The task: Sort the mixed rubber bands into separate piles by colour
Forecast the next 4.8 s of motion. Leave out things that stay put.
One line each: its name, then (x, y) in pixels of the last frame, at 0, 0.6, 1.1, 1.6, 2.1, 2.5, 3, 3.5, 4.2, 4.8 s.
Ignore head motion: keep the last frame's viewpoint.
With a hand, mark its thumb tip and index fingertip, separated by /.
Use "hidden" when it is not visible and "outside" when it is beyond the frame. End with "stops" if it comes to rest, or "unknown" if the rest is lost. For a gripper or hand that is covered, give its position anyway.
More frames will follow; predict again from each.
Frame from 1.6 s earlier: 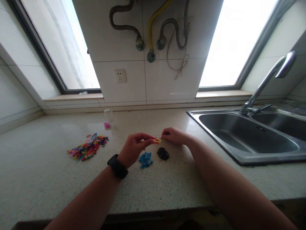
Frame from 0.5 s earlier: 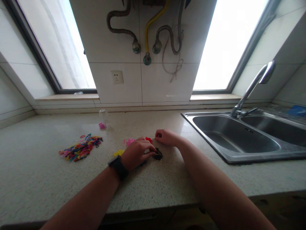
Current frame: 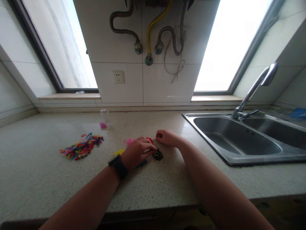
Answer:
left hand: (156, 153)/(158, 152) (153, 151)/(157, 149) (153, 150)/(156, 148) (152, 150)/(156, 149) (152, 150)/(156, 149) (152, 150)/(155, 149) (151, 150)/(155, 149) (150, 150)/(155, 148) (149, 150)/(151, 148) (121, 130)/(124, 129)

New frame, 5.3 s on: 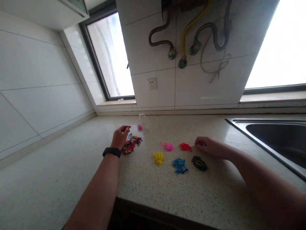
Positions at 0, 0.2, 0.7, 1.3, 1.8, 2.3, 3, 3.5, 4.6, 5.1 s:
red rubber band: hidden hidden hidden hidden hidden hidden (142, 137) (140, 134) (184, 139) (171, 143)
yellow rubber band: hidden hidden hidden hidden hidden hidden (141, 137) (139, 134) (182, 138) (170, 142)
left hand: (128, 128)/(130, 127) (130, 128)/(133, 128) (130, 128)/(133, 128) (129, 128)/(132, 128) (126, 132)/(131, 126) (126, 133)/(130, 126) (126, 132)/(131, 126) (126, 132)/(131, 126) (127, 134)/(132, 128) (141, 137)/(148, 133)
right hand: (196, 146)/(196, 148) (196, 146)/(196, 148) (196, 147)/(196, 147) (197, 147)/(196, 148) (193, 143)/(194, 145) (155, 139)/(153, 139) (141, 138)/(142, 137) (142, 135)/(143, 135) (186, 141)/(186, 142) (174, 146)/(173, 147)

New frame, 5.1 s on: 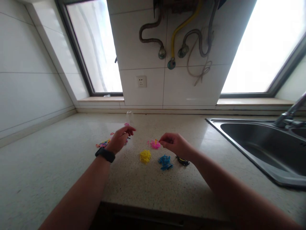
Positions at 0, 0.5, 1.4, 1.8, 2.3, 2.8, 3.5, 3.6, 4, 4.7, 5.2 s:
red rubber band: (158, 141) (155, 143) (158, 139) (159, 138) (164, 135) (167, 132) (170, 131) (170, 132) (171, 142) hidden hidden
yellow rubber band: (157, 140) (153, 143) (153, 142) (150, 141) (146, 151) hidden hidden hidden hidden hidden hidden
left hand: (128, 135)/(136, 131) (155, 146)/(153, 148) (152, 143)/(152, 145) (149, 143)/(150, 143) (145, 150)/(150, 149) (143, 147)/(149, 148) (134, 144)/(144, 140) (135, 144)/(144, 140) (134, 144)/(144, 142) stops
right hand: (160, 143)/(159, 144) (156, 144)/(156, 146) (161, 142)/(160, 143) (163, 141)/(161, 143) (167, 137)/(166, 139) (170, 135)/(168, 135) (173, 132)/(172, 135) (174, 135)/(173, 137) (174, 143)/(175, 144) (180, 147)/(181, 148) (183, 159)/(185, 158)

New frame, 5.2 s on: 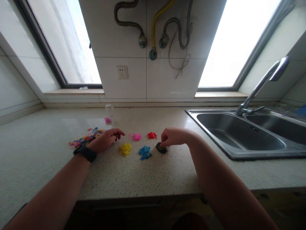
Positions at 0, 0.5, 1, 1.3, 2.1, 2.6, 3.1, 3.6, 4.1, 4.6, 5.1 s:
yellow rubber band: (161, 148) (161, 148) (157, 140) (147, 136) (128, 146) hidden hidden hidden hidden hidden hidden
left hand: (115, 138)/(124, 136) (115, 137)/(124, 136) (115, 137)/(124, 136) (115, 136)/(124, 135) (114, 136)/(124, 134) (111, 135)/(121, 133) (103, 133)/(112, 128) (100, 131)/(109, 125) (93, 128)/(102, 122) (93, 128)/(102, 123) (96, 128)/(103, 128)
right hand: (162, 147)/(164, 146) (163, 147)/(164, 147) (159, 141)/(161, 142) (147, 135)/(149, 136) (131, 144)/(131, 144) (155, 126)/(154, 127) (158, 126)/(158, 126) (158, 126)/(158, 126) (157, 126)/(157, 127) stops

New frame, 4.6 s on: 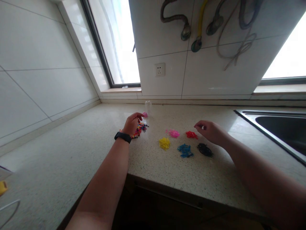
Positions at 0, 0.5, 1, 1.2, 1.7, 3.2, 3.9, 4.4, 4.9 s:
pink rubber band: hidden hidden hidden hidden (141, 126) (148, 121) (169, 132) hidden hidden
left hand: (138, 122)/(144, 118) (139, 121)/(144, 122) (140, 128)/(138, 128) (140, 128)/(139, 128) (142, 123)/(141, 125) (148, 121)/(148, 120) (169, 130)/(169, 129) (162, 128)/(168, 126) (143, 121)/(149, 117)

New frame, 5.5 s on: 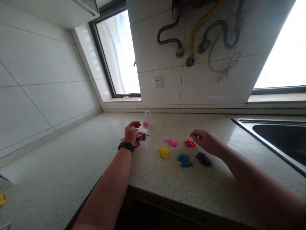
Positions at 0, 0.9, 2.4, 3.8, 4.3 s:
black rubber band: hidden hidden (144, 137) (205, 141) (207, 142)
left hand: (135, 128)/(140, 123) (136, 128)/(141, 124) (136, 128)/(137, 129) (137, 130)/(138, 131) (137, 131)/(138, 132)
right hand: (193, 137)/(191, 138) (190, 137)/(189, 138) (145, 140)/(147, 139) (208, 140)/(208, 142) (211, 143)/(211, 144)

